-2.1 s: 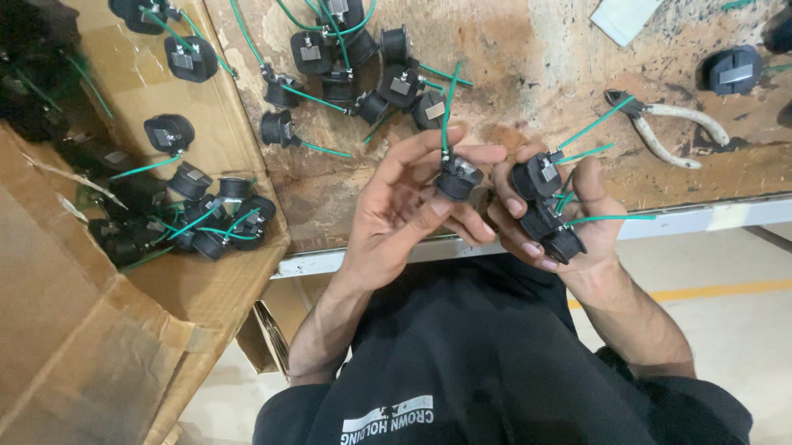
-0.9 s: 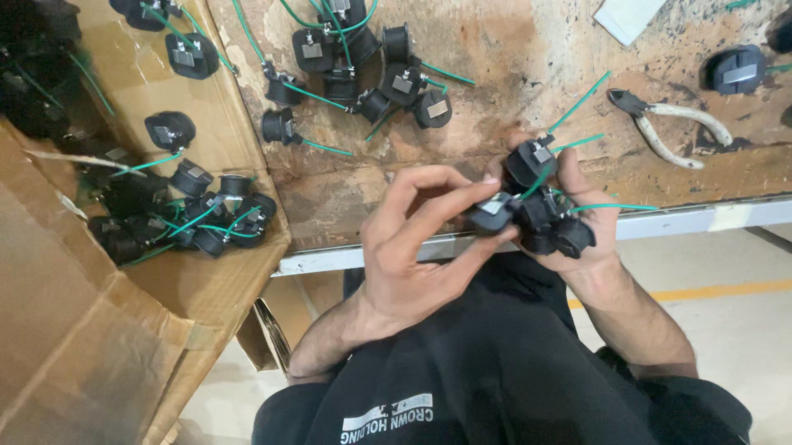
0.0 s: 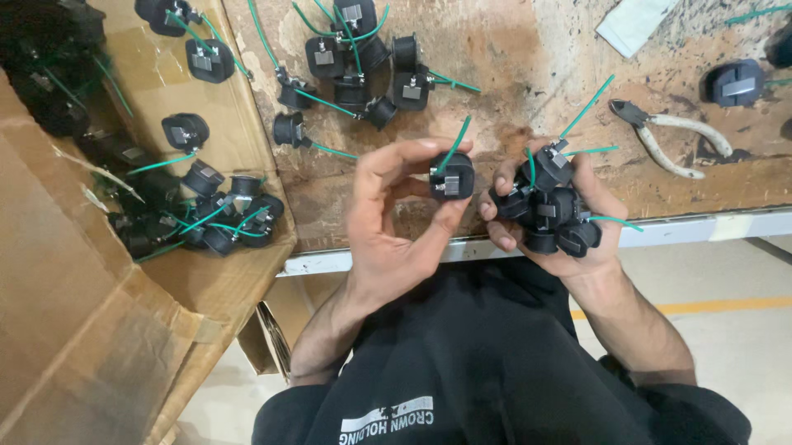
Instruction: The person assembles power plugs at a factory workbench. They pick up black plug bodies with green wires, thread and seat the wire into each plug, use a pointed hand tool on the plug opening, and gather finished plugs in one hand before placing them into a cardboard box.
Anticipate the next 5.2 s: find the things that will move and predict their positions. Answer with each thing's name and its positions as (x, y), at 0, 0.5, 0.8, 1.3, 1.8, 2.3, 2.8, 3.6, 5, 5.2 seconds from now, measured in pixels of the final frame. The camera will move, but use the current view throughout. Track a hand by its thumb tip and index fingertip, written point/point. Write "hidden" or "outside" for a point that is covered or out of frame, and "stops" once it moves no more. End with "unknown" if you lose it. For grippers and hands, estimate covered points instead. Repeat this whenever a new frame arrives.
bunch of black plugs with green wires: (548, 206) (548, 207) (548, 207) (548, 206) (542, 185) (520, 162) (533, 167) (560, 190) (559, 182) (560, 183)
black plug with green wire: (452, 178) (454, 168) (459, 185) (461, 163) (477, 151) (461, 138) (424, 124) (472, 175) (521, 148) (522, 148)
black plug with green wire: (410, 90) (410, 90) (410, 90) (410, 90) (410, 90) (410, 90) (410, 90) (410, 90) (426, 140) (438, 151)
left hand: (464, 200)/(431, 161) (465, 189)/(443, 143) (488, 209)/(447, 147) (476, 202)/(458, 179) (466, 170)/(468, 124) (444, 162)/(469, 114) (436, 147)/(425, 96) (492, 198)/(460, 142) (432, 161)/(429, 115) (462, 173)/(439, 136)
right hand: (597, 155)/(538, 155) (594, 155)/(537, 155) (597, 155)/(536, 151) (594, 154)/(529, 149) (576, 137)/(525, 124) (560, 115)/(502, 103) (572, 125)/(520, 106) (607, 139)/(553, 132) (615, 132)/(551, 128) (616, 133)/(546, 123)

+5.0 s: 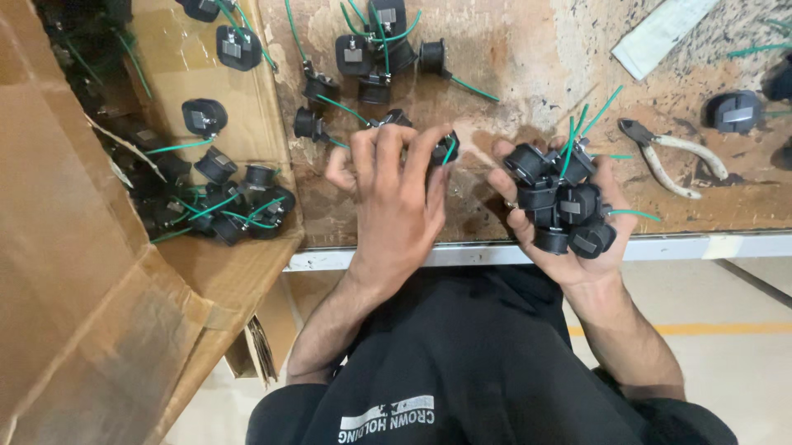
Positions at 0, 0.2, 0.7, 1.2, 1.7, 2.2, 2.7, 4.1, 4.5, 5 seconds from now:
black plug with green wire: (444, 147) (461, 157) (460, 190) (457, 198) (459, 202) (501, 212) (508, 215) (510, 208) stops
black plug with green wire: (396, 121) (396, 127) (398, 140) (399, 154) (399, 154) (399, 154) (422, 161) (457, 190) stops
left hand: (442, 169)/(445, 125) (473, 182)/(456, 144) (489, 205)/(459, 155) (490, 207)/(455, 165) (496, 207)/(455, 170) (484, 242)/(458, 186) (416, 185)/(413, 142) (484, 211)/(448, 157) (478, 207)/(444, 159) (481, 214)/(448, 160)
right hand: (615, 154)/(556, 146) (616, 155)/(552, 141) (614, 156)/(532, 139) (612, 152)/(525, 132) (605, 157)/(523, 145) (606, 163)/(548, 142) (616, 160)/(529, 147) (611, 155)/(536, 134) (614, 155)/(548, 134) (609, 155)/(541, 134)

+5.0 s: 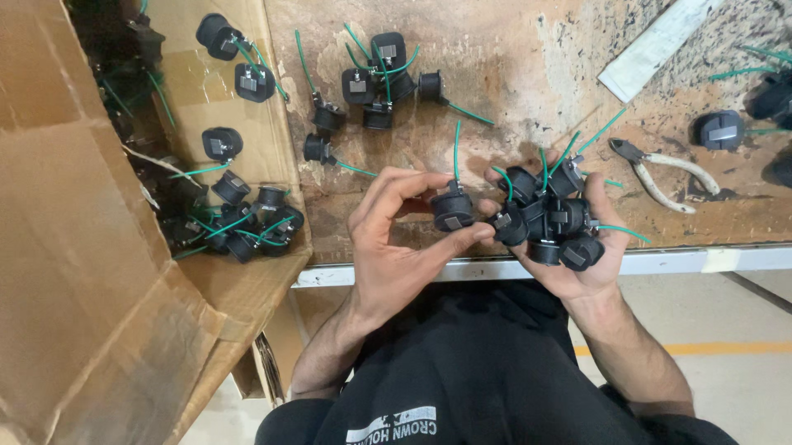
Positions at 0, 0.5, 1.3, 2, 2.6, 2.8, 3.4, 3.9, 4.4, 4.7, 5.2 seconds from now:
black plug with green wire: (452, 209) (454, 213) (446, 211) (465, 205) (458, 207) (460, 214) (474, 223) (477, 232) (478, 235) (481, 234) (472, 233)
white glue tube with pointed nozzle: (657, 43) (657, 43) (657, 43) (657, 43) (657, 43) (657, 43) (712, 76) (659, 316) (621, 307) (617, 312) (673, 282)
left hand: (482, 231)/(448, 181) (475, 229)/(436, 198) (460, 229)/(427, 193) (481, 217)/(451, 180) (485, 222)/(447, 188) (488, 230)/(453, 198) (487, 248)/(474, 208) (488, 257)/(473, 214) (485, 258)/(474, 221) (486, 256)/(477, 223) (473, 258)/(462, 216)

